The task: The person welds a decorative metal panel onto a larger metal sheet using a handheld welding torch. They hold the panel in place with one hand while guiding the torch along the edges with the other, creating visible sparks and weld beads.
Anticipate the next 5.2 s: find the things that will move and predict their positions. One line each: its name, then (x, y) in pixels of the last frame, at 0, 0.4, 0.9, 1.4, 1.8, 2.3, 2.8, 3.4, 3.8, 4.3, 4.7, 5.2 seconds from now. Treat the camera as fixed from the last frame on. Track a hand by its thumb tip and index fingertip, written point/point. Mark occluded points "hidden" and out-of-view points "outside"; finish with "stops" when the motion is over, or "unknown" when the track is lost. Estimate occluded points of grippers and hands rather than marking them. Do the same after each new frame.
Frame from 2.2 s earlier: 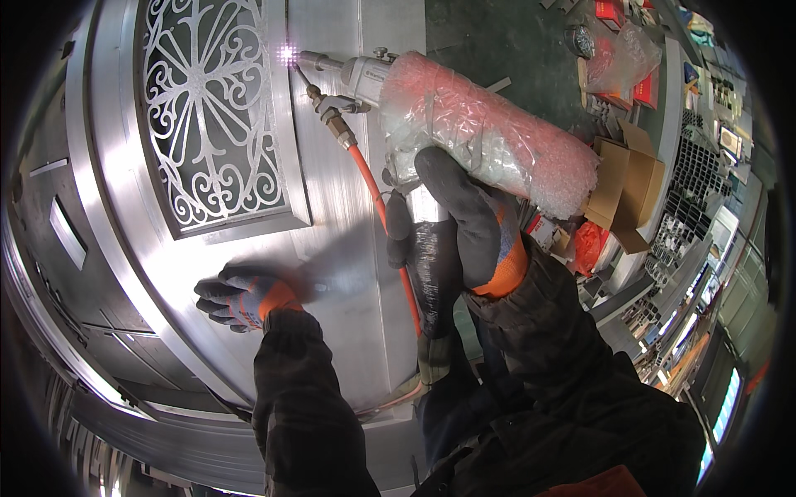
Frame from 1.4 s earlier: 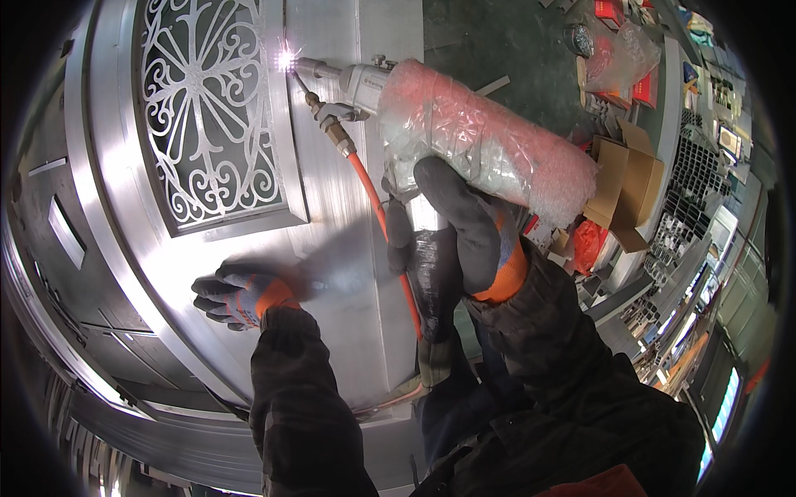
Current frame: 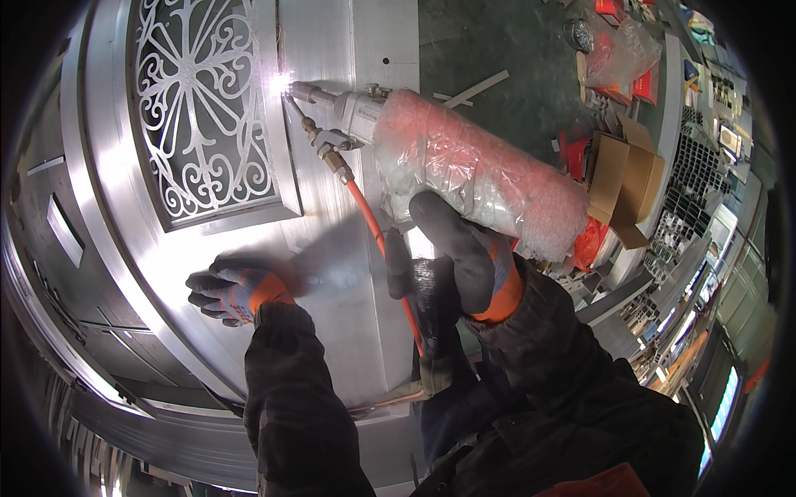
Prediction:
bubble-wrapped handheld welding torch: (433, 162) (439, 176) (459, 100) (438, 94) (438, 94) (438, 111) (439, 131) (442, 164) (511, 232) (532, 301) (545, 303) (500, 236)
left hand: (214, 262)/(188, 286) (215, 262)/(190, 285) (216, 266)/(191, 284) (215, 266)/(190, 287) (217, 264)/(193, 284) (221, 261)/(193, 284) (218, 262)/(192, 285) (216, 262)/(189, 283) (217, 263)/(191, 283) (212, 253)/(190, 270) (203, 257)/(181, 275) (236, 283)/(197, 278)
right hand: (425, 207)/(387, 218) (434, 223)/(397, 242) (439, 149)/(401, 159) (422, 128)/(388, 147) (431, 132)/(394, 144) (426, 143)/(390, 167) (427, 173)/(389, 184) (444, 216)/(410, 229) (508, 270)/(459, 267) (530, 324)/(481, 342) (538, 315)/(494, 313) (502, 269)/(452, 283)

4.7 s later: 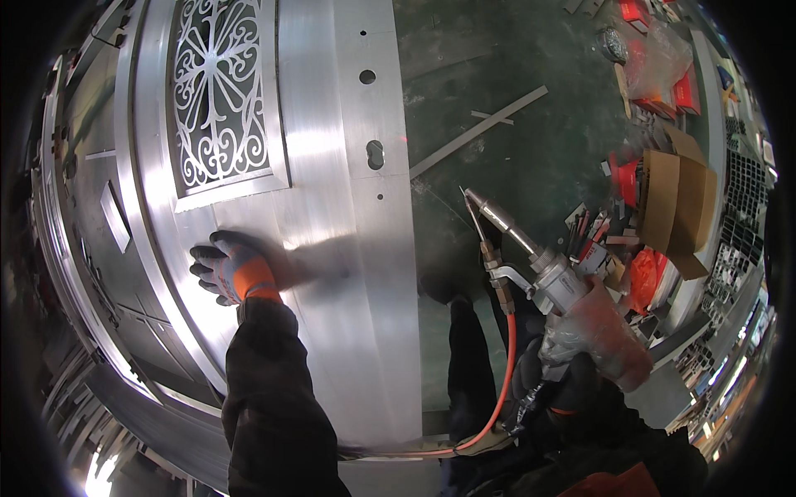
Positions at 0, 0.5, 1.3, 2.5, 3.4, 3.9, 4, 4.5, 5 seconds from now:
bubble-wrapped handheld welding torch: (585, 326) (497, 197) (404, 124) (391, 123) (390, 163) (396, 184) (395, 189) (431, 185) (401, 114)
left hand: (214, 239)/(195, 255) (238, 267)/(205, 257) (247, 269)/(209, 256) (245, 268)/(209, 255) unknown
right hand: (574, 339)/(521, 338) (497, 236)/(441, 266) (388, 168)/(357, 177) (384, 154)/(350, 187) (372, 208)/(356, 223) (382, 220)/(356, 242) (381, 224)/(357, 254) (414, 229)/(376, 236) (384, 149)/(360, 170)

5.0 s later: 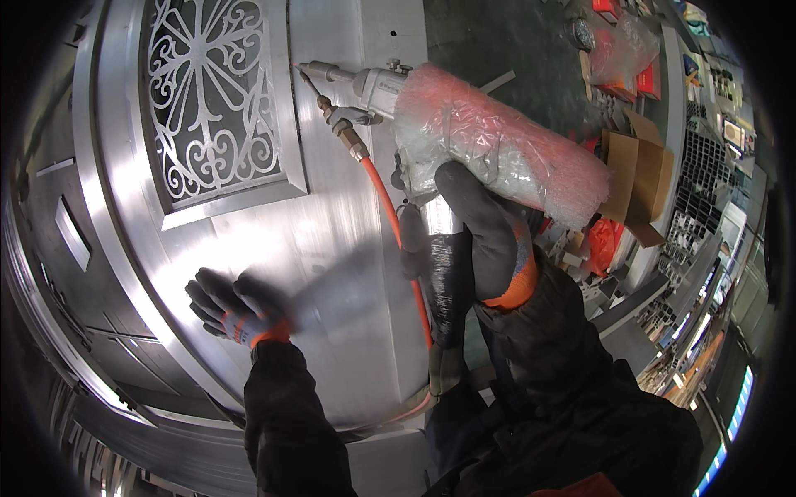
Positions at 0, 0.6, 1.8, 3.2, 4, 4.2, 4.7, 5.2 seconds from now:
bubble-wrapped handheld welding torch: (456, 135) (446, 122) (446, 149) (449, 195) (474, 184) (467, 180) (456, 164) (452, 174)
right hand: (446, 170)/(407, 184) (440, 163)/(397, 176) (437, 177)/(412, 229) (444, 238)/(406, 263) (462, 225)/(415, 230) (453, 216)/(408, 227) (440, 218)/(409, 229) (444, 199)/(417, 264)

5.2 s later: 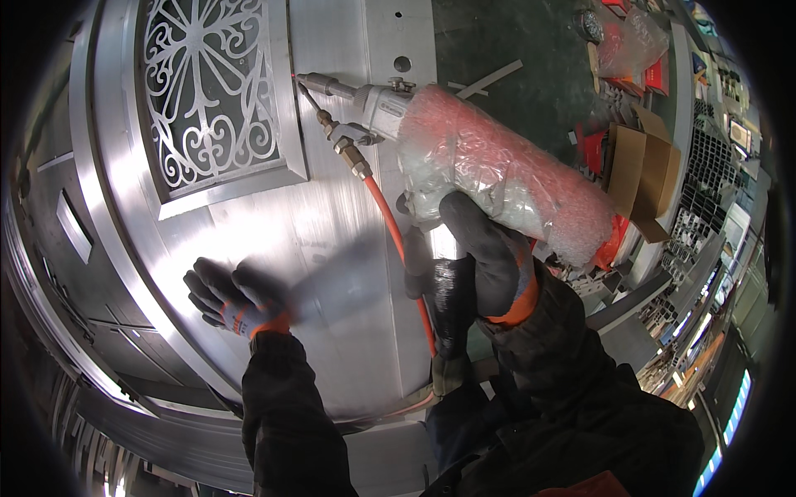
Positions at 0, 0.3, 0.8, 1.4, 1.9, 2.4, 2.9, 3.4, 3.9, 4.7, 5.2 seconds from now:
bubble-wrapped handheld welding torch: (460, 160) (458, 162) (469, 175) (466, 179) (457, 184) (455, 189) (482, 195) (477, 216) (456, 220) (452, 220) (459, 231)
right hand: (452, 187)/(422, 256) (443, 216)/(415, 241) (456, 219)/(413, 225) (454, 221)/(410, 226) (454, 223)/(418, 274) (451, 228)/(407, 261) (478, 241)/(431, 248) (470, 263)/(433, 285) (434, 268)/(418, 307) (438, 258)/(420, 311) (453, 265)/(423, 311)

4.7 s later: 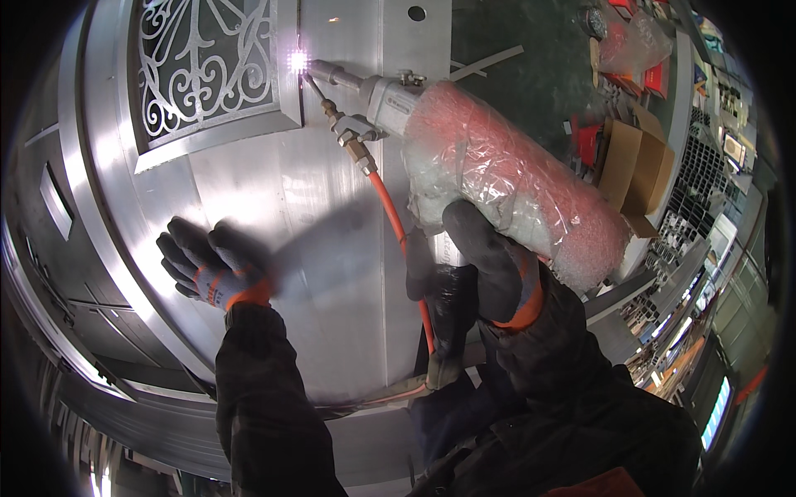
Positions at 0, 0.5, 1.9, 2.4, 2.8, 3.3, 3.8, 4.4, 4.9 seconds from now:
bubble-wrapped handheld welding torch: (468, 165) (472, 180) (468, 223) (526, 221) (492, 168) (485, 153) (482, 145) (492, 144) (488, 163)
right hand: (452, 205)/(424, 272) (468, 215)/(425, 274) (465, 264)/(423, 295) (525, 262)/(471, 309) (485, 217)/(441, 241) (473, 191)/(423, 202) (466, 184)/(439, 242) (489, 173)/(451, 203) (480, 193)/(439, 197)

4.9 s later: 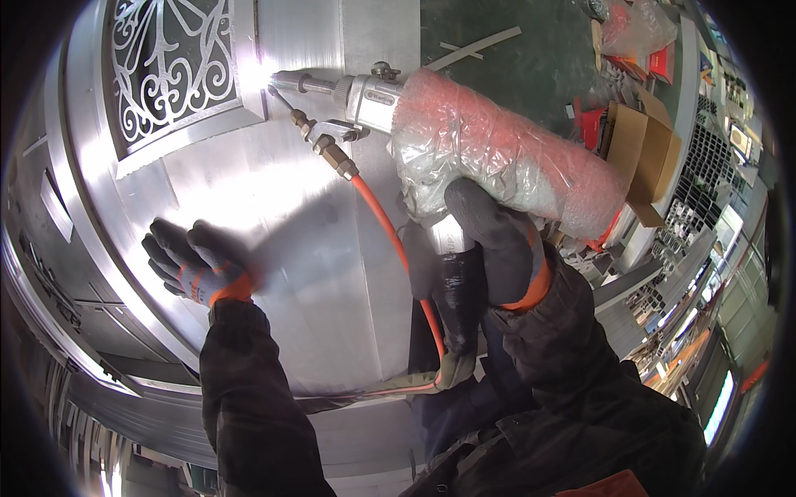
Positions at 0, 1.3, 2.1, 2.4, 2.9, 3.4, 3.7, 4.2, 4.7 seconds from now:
bubble-wrapped handheld welding torch: (461, 148) (466, 208) (476, 144) (467, 130) (451, 124) (449, 120) (452, 122) (448, 120) (452, 144)
right hand: (450, 182)/(408, 188) (469, 245)/(419, 260) (451, 216)/(418, 223) (439, 190)/(417, 226) (436, 176)/(392, 197) (423, 191)/(404, 213) (414, 209)/(404, 209) (435, 196)/(393, 203) (439, 197)/(389, 202)

